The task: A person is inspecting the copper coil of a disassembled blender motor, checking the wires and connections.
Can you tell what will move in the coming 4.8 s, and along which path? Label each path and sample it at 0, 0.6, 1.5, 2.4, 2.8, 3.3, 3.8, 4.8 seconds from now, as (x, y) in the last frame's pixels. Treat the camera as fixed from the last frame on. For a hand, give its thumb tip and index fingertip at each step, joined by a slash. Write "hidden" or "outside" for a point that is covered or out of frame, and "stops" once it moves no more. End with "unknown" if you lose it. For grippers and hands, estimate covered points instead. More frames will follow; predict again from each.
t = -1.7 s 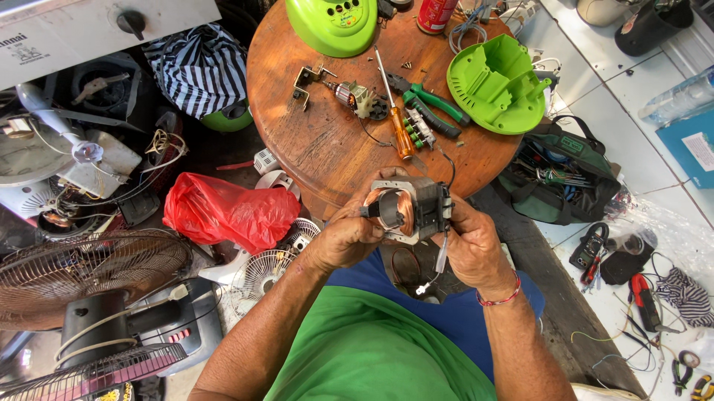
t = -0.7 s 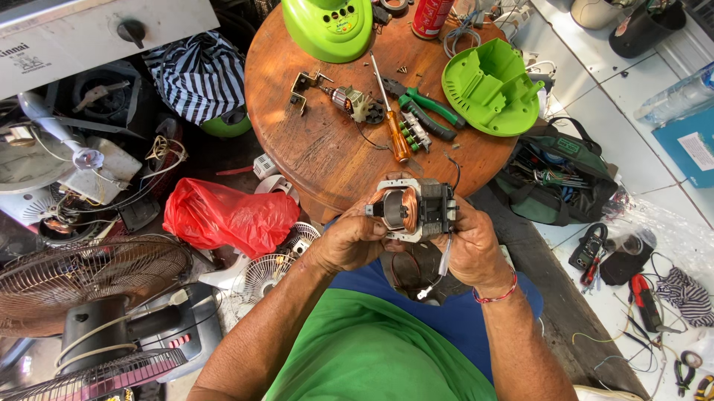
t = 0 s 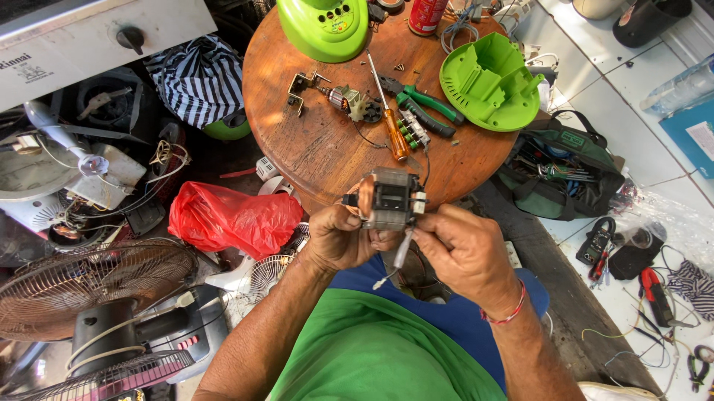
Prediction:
motor stator with copper coils: (388, 200) (351, 216) (356, 216) (374, 231) (379, 234) (388, 241) (392, 238) (392, 233)
left hand: (355, 226)/(364, 215) (321, 211)/(392, 206) (339, 190)/(397, 194) (358, 192)/(405, 216) (368, 201)/(406, 226) (385, 201)/(398, 224) (370, 208)/(383, 200) (381, 200)/(374, 207)
right hand: (407, 229)/(410, 233) (383, 244)/(377, 240) (420, 231)/(412, 231) (422, 223)/(418, 218) (425, 222)/(424, 224) (424, 224)/(428, 227) (429, 231)/(417, 225) (428, 238)/(419, 202)

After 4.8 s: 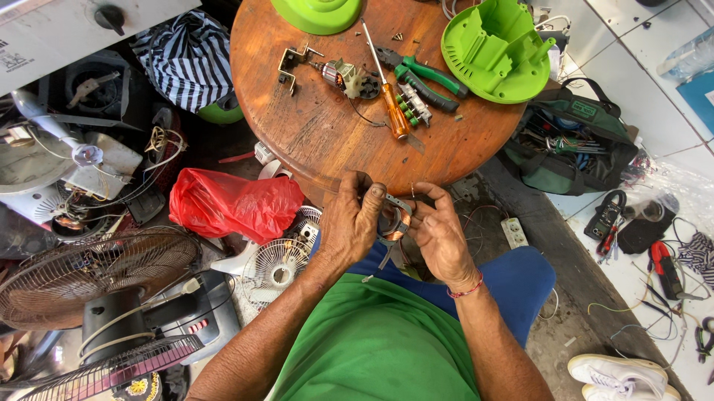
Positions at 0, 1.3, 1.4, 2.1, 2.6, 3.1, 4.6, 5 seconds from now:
motor stator with copper coils: (390, 217) (394, 210) (394, 209) (389, 206) (383, 206) (382, 210) (377, 181) (369, 161)
left hand: (378, 183)/(372, 190) (407, 196)/(388, 186) (401, 191)/(385, 186) (377, 178)/(367, 183) (367, 180)/(366, 187) (367, 187)/(365, 192) (362, 141)/(373, 159) (376, 185)/(371, 137)
right hand: (428, 221)/(418, 183) (416, 213)/(414, 199) (425, 203)/(421, 197) (387, 196)/(399, 195) (396, 192)/(402, 195) (395, 203)/(390, 202) (384, 171)/(375, 171) (383, 142)/(376, 144)

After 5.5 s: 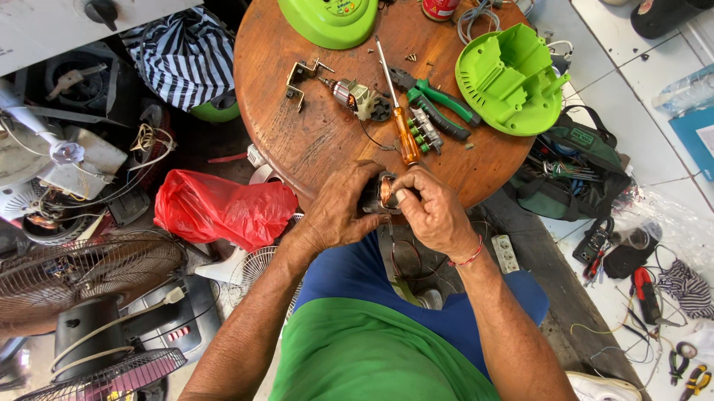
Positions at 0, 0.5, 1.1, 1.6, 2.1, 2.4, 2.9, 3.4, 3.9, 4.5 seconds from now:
motor stator with copper coils: (379, 193) (380, 196) (377, 193) (371, 194) (372, 193) (376, 194) (388, 174) (395, 178) (391, 177) (386, 182)
left hand: (394, 219)/(387, 169) (389, 218)/(391, 186) (387, 211)/(388, 186) (380, 209)/(377, 187) (374, 204)/(374, 186) (375, 203)/(372, 189) (358, 168)/(362, 166) (364, 172)/(382, 178) (361, 172)/(391, 179) (356, 177)/(390, 188)
right hand: (397, 191)/(389, 191) (396, 200)/(389, 200) (397, 199)/(386, 200) (392, 197)/(383, 199) (389, 199)/(380, 198) (430, 201)/(419, 190) (411, 216)/(420, 197) (390, 202)/(396, 189) (385, 204)/(386, 200) (379, 235)/(377, 232)

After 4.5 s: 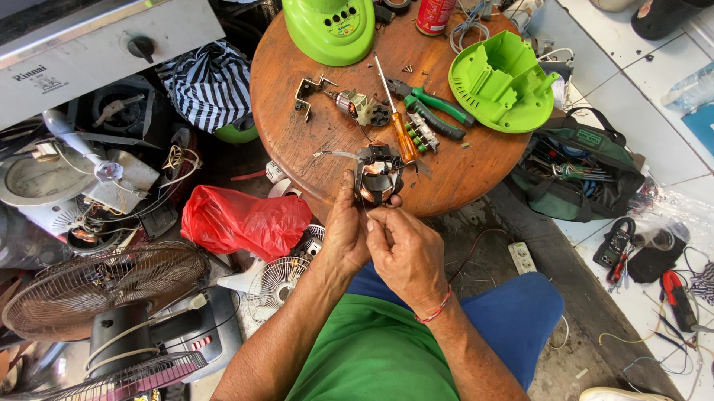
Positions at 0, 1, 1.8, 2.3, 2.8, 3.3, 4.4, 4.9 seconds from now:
motor stator with copper coils: (378, 174) (382, 176) (382, 181) (397, 192) (406, 196) (411, 203) (416, 210) (418, 212)
left hand: (353, 172)/(384, 181) (350, 168)/(390, 177) (348, 180)/(385, 188) (361, 191)/(370, 191) (375, 194)/(378, 193) (383, 196)/(384, 186) (389, 201)/(390, 203) (390, 206)/(394, 198)
right hand: (372, 220)/(371, 217) (405, 221)/(402, 217) (406, 217)/(404, 214) (409, 218)/(413, 216) (425, 219)/(433, 223) (432, 231)/(429, 229) (433, 229)/(439, 227) (438, 235)/(445, 243)

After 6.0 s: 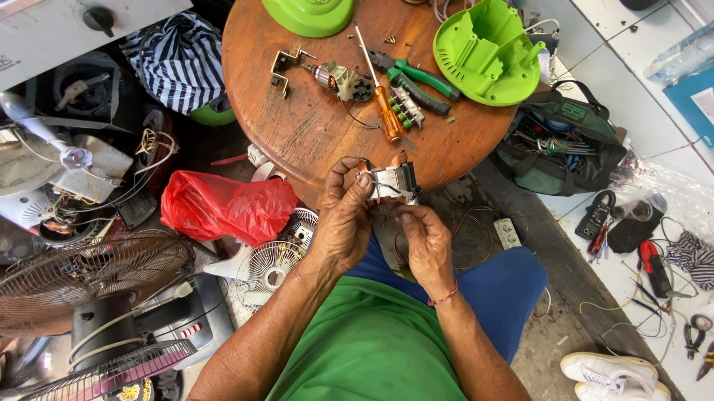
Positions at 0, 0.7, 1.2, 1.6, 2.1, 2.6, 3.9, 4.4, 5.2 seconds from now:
motor stator with copper coils: (393, 183) (395, 207) (386, 208) (388, 207) (394, 211) (393, 211) (388, 219) (404, 233) (421, 241)
left hand: (368, 173)/(360, 160) (394, 229)/(376, 199) (382, 235)/(359, 205) (383, 230)/(361, 201) (391, 234)/(368, 206) (390, 234)/(368, 210) (382, 255)/(372, 222) (401, 270)/(400, 238) (418, 275)/(417, 243)
right hand: (403, 213)/(398, 212) (391, 218)/(395, 208) (386, 228)/(391, 196) (383, 235)/(393, 201) (392, 222)/(389, 213) (389, 220)/(391, 212) (439, 244)/(410, 221) (428, 279)/(394, 223) (443, 254)/(426, 247)

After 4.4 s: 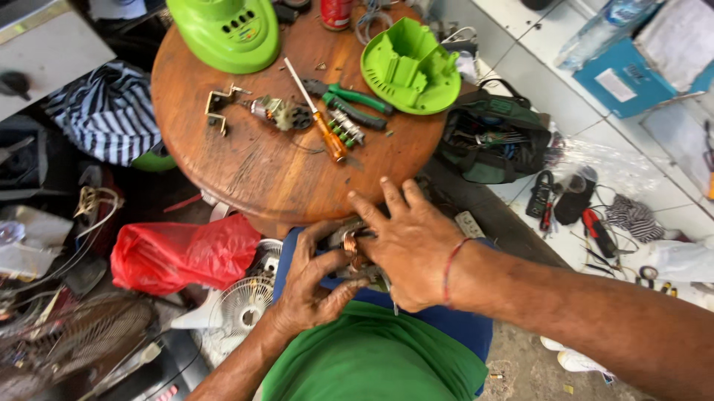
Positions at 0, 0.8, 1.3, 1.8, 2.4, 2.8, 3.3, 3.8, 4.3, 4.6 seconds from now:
motor stator with copper coils: (355, 250) (375, 253) (374, 260) (361, 248) (352, 253) (353, 253) (358, 252) (359, 233) (363, 232) (369, 229)
left hand: (359, 285)/(352, 255) (379, 287)/(371, 256) (372, 284)/(359, 255) (361, 277)/(351, 249) (356, 283)/(329, 240) (356, 280)/(331, 244) (361, 275)/(342, 242) (365, 253)/(359, 223) (370, 254)/(361, 219) (372, 254)/(358, 216)
right hand: (391, 288)/(349, 241) (397, 261)/(382, 258) (404, 246)/(379, 244) (378, 230)/(361, 210) (366, 232)/(360, 243) (367, 228)/(365, 238) (370, 234)/(366, 246) (373, 235)/(366, 246) (376, 244)/(367, 241) (378, 245)/(371, 242)

